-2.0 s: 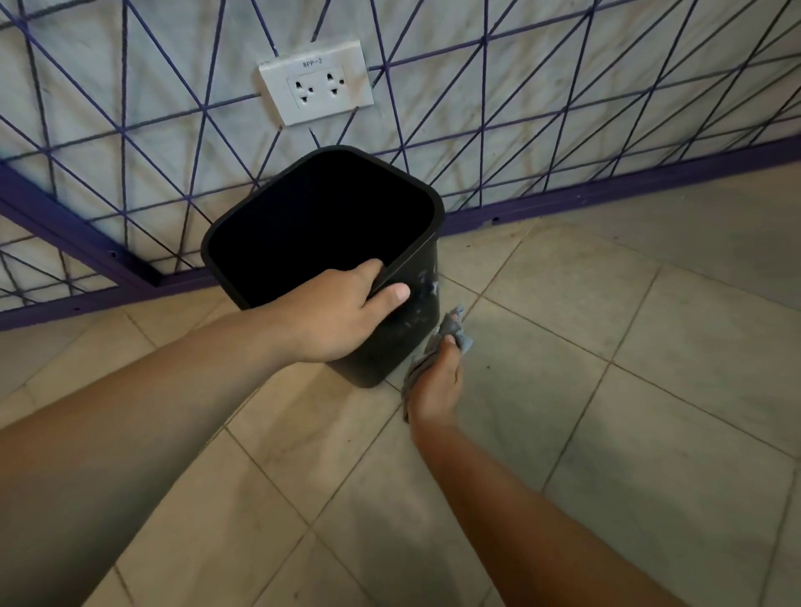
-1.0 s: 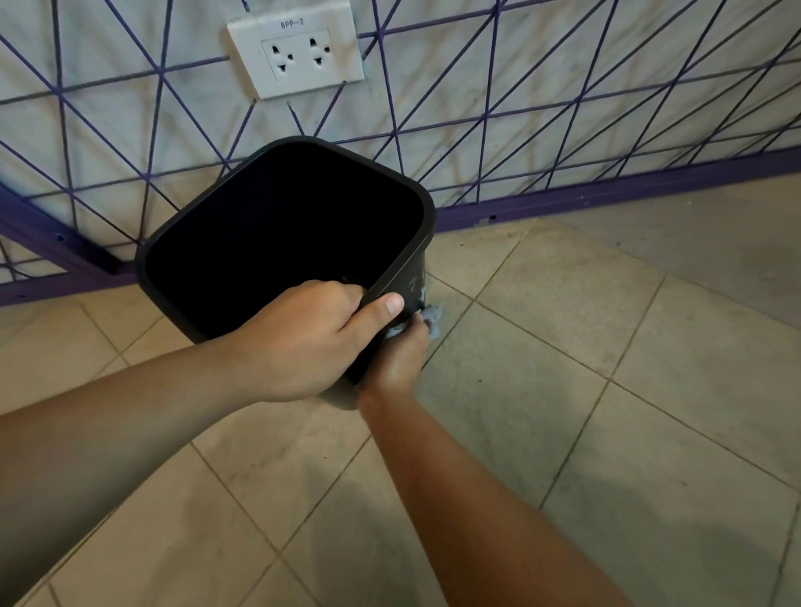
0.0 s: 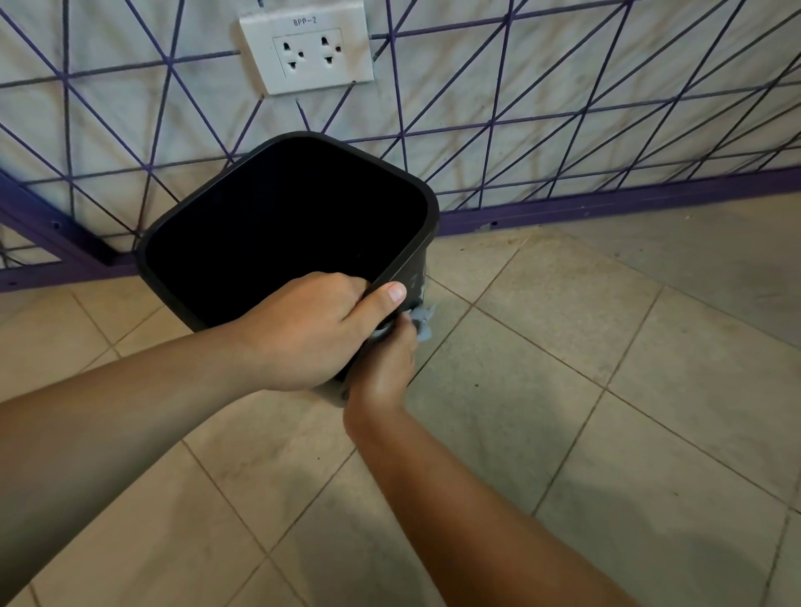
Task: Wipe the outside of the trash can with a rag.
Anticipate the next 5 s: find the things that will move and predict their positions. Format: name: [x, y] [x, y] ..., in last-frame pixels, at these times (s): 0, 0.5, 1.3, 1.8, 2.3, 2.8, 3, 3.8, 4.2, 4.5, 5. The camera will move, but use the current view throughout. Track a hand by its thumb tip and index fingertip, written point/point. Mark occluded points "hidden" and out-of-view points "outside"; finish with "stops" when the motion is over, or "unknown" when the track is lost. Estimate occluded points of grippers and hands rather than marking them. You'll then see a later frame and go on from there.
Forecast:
black plastic trash can: [298, 254] [299, 257] [300, 254] [302, 252] [302, 250] [304, 251] [302, 251] [303, 248] [302, 247] [302, 248] [335, 266]
gray-blue rag: [417, 322] [419, 330] [429, 316] [425, 305] [430, 314] [429, 307] [423, 320] [434, 297] [431, 311] [433, 310] [442, 366]
left hand: [402, 279]/[370, 336] [403, 278]/[361, 336] [404, 273]/[364, 332] [405, 270]/[377, 329] [405, 270]/[377, 327] [407, 269]/[379, 326] [406, 269]/[368, 332] [406, 267]/[376, 328] [407, 266]/[369, 325] [407, 267]/[369, 325] [412, 340]/[342, 368]
right hand: [399, 303]/[391, 301] [405, 310]/[389, 310] [420, 304]/[399, 303] [400, 303]/[383, 297] [416, 302]/[390, 296] [411, 290]/[398, 291] [407, 303]/[395, 296] [418, 291]/[401, 291] [417, 308]/[387, 303] [419, 309]/[391, 303] [470, 337]/[436, 332]

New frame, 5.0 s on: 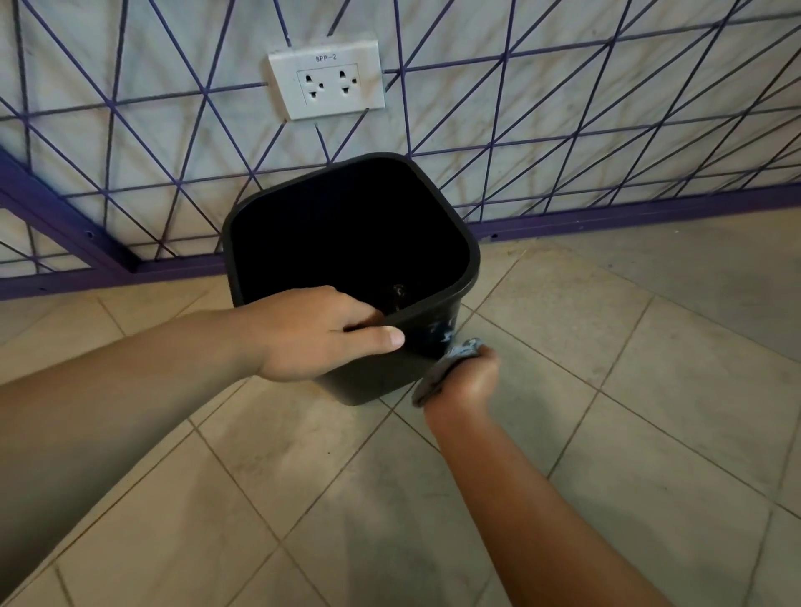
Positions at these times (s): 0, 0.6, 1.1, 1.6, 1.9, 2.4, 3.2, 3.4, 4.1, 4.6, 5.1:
black plastic trash can: [353, 269] [346, 278] [334, 270] [327, 271] [322, 269] [317, 268] stops
gray-blue rag: [446, 365] [473, 325] [477, 297] [465, 288] [464, 279] [453, 290] [437, 306] [444, 295] [439, 308] [437, 299] [443, 291]
left hand: [420, 333]/[356, 360] [464, 295]/[440, 351] [448, 268]/[434, 326] [438, 258]/[442, 293] [436, 253]/[450, 281] [433, 250]/[427, 310] [440, 251]/[405, 318] [437, 252]/[426, 315] [439, 249]/[402, 314] stops
right hand: [471, 339]/[440, 334] [454, 292]/[431, 299] [455, 267]/[425, 271] [446, 265]/[424, 268] [456, 268]/[420, 259] [436, 270]/[415, 276] [430, 291]/[417, 287] [425, 277]/[415, 281] [431, 292]/[415, 290] [421, 287]/[406, 291] [429, 274]/[413, 285]

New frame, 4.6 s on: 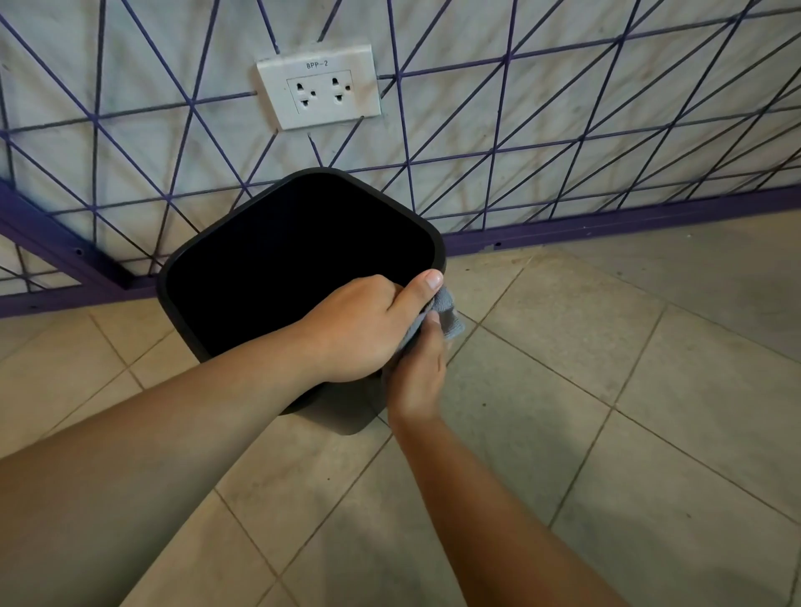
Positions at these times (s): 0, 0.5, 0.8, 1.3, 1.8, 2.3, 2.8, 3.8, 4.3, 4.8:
black plastic trash can: [308, 285] [307, 287] [307, 288] [306, 286] [310, 285] [311, 287] [311, 285] [307, 288] [279, 318] [273, 333]
gray-blue rag: [439, 315] [446, 307] [446, 311] [432, 321] [451, 306] [452, 312] [434, 322] [425, 370] [473, 384] [457, 419]
left hand: [440, 268]/[404, 334] [443, 265]/[405, 332] [438, 264]/[402, 332] [432, 263]/[412, 330] [438, 267]/[415, 330] [440, 269]/[412, 339] [441, 268]/[417, 332] [424, 295]/[395, 337] [362, 375]/[357, 379] [378, 392]/[341, 415]
right hand: [422, 305]/[407, 306] [431, 291]/[415, 299] [429, 303]/[410, 314] [424, 305]/[417, 301] [420, 284]/[407, 290] [433, 286]/[416, 288] [427, 301]/[417, 295] [439, 351]/[423, 362] [498, 377]/[483, 392] [440, 377]/[429, 385]

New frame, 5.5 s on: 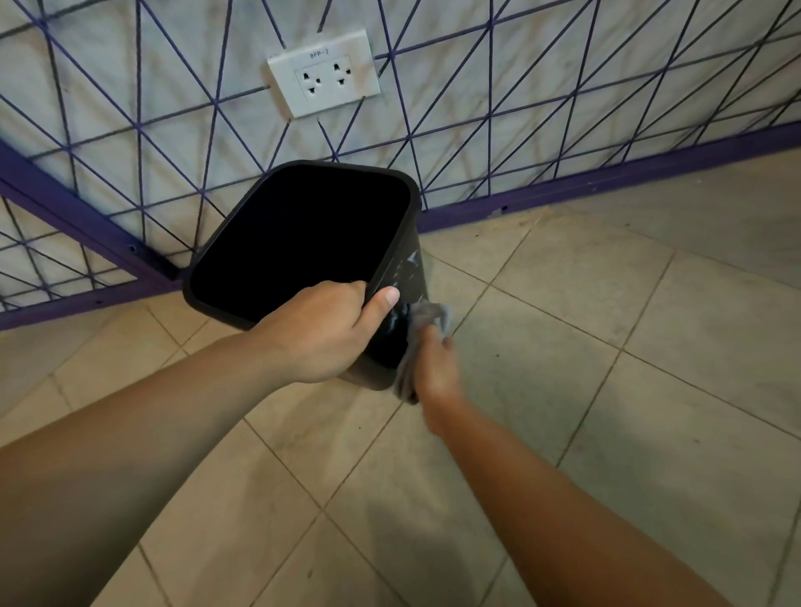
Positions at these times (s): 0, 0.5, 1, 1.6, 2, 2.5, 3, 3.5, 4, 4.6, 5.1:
black plastic trash can: [315, 264] [327, 258] [325, 250] [323, 250] [323, 251] [322, 250] [321, 246] stops
gray-blue rag: [422, 338] [441, 317] [438, 299] [436, 299] [440, 301] [437, 303] [433, 300] [443, 287] [442, 299] [441, 299] [432, 297]
left hand: [398, 286]/[371, 322] [406, 291]/[366, 333] [407, 284]/[368, 327] [402, 282]/[364, 325] [404, 282]/[364, 325] [404, 275]/[371, 325] [403, 276]/[363, 322] [398, 273]/[369, 321] [397, 271]/[371, 321] [398, 269]/[372, 318] [393, 261]/[363, 314]
right hand: [426, 322]/[411, 339] [433, 312]/[407, 317] [421, 285]/[410, 286] [421, 291]/[409, 292] [432, 293]/[418, 293] [424, 293]/[409, 295] [414, 300]/[407, 294] [422, 287]/[412, 286] [431, 290]/[411, 294] [430, 288]/[412, 293] [413, 299]/[404, 304]

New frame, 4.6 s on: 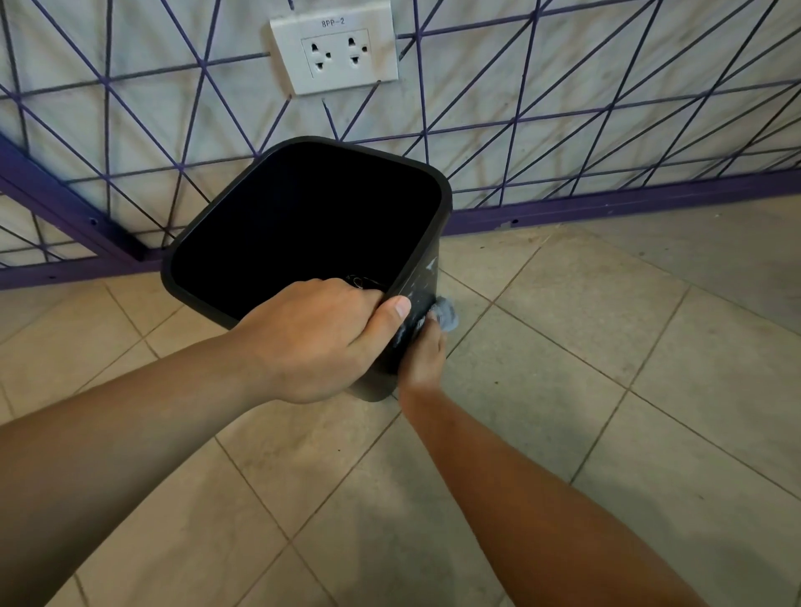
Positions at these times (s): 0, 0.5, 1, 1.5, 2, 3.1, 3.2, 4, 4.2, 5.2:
black plastic trash can: [317, 257] [315, 254] [316, 252] [316, 250] [316, 250] [308, 239] [309, 240] [309, 240] [311, 237] [310, 231]
gray-blue rag: [441, 315] [433, 313] [441, 301] [443, 304] [424, 320] [427, 287] [430, 290] [429, 279] [427, 290] [420, 292]
left hand: [410, 293]/[371, 348] [404, 284]/[362, 343] [404, 285]/[369, 341] [402, 285]/[368, 340] [402, 283]/[365, 339] [402, 256]/[374, 323] [403, 256]/[370, 320] [401, 252]/[369, 317] [400, 256]/[363, 320] [401, 247]/[360, 313]
right hand: [431, 303]/[409, 304] [414, 317]/[400, 317] [422, 293]/[407, 299] [426, 301]/[411, 308] [398, 303]/[375, 318] [411, 266]/[389, 281] [417, 279]/[397, 285] [411, 265]/[401, 274] [397, 274]/[390, 281] [394, 285]/[392, 279]

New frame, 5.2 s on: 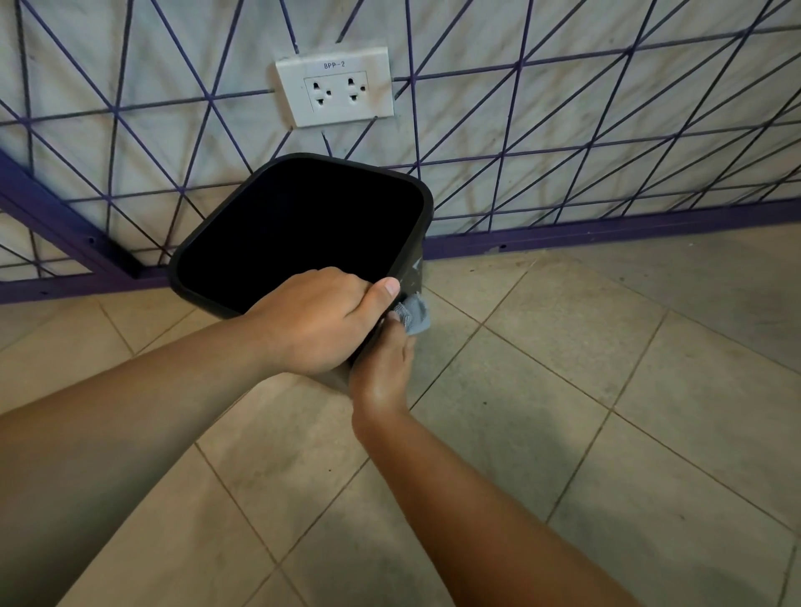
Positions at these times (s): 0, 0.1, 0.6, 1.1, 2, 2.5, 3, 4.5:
black plastic trash can: [309, 258] [310, 259] [313, 256] [316, 257] [315, 255] [312, 255] [313, 258] [324, 269]
gray-blue rag: [412, 314] [419, 317] [415, 306] [429, 309] [428, 304] [416, 301] [432, 289] [439, 288]
left hand: [395, 274]/[355, 336] [395, 273]/[357, 334] [395, 275]/[365, 337] [398, 272]/[357, 332] [397, 273]/[359, 332] [397, 274]/[368, 337] [395, 274]/[351, 334] [402, 296]/[389, 344]
right hand: [388, 308]/[385, 301] [399, 303]/[399, 306] [385, 287]/[383, 289] [403, 296]/[391, 306] [399, 285]/[389, 296] [395, 280]/[382, 286] [417, 289]/[396, 292] [435, 278]/[426, 252]

